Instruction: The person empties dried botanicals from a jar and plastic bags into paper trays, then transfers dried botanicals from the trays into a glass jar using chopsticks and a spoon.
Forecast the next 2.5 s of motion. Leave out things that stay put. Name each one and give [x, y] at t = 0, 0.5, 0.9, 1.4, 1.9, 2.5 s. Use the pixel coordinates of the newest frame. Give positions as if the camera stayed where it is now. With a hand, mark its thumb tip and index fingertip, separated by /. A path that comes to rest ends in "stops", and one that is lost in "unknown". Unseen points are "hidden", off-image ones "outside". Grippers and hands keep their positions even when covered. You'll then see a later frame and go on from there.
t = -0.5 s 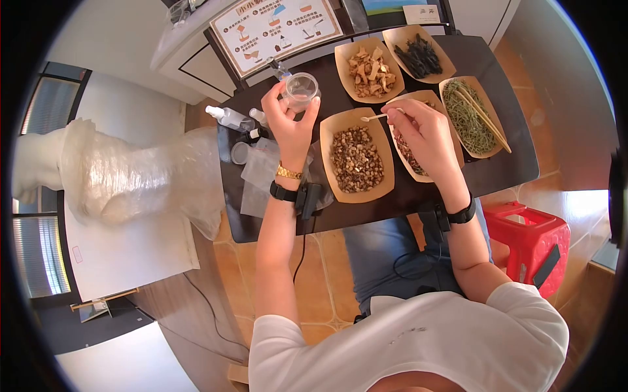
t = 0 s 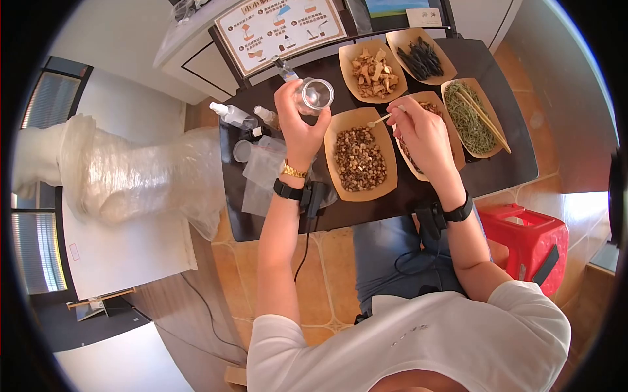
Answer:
small wooden spoon: [384, 118] [378, 127] [372, 129] [384, 134] [380, 141] [384, 158]
right hand: [396, 111]/[394, 112] [389, 117]/[388, 119] [387, 122]/[384, 122] [400, 126]/[398, 125] [395, 136]/[394, 135] [402, 156]/[405, 153]

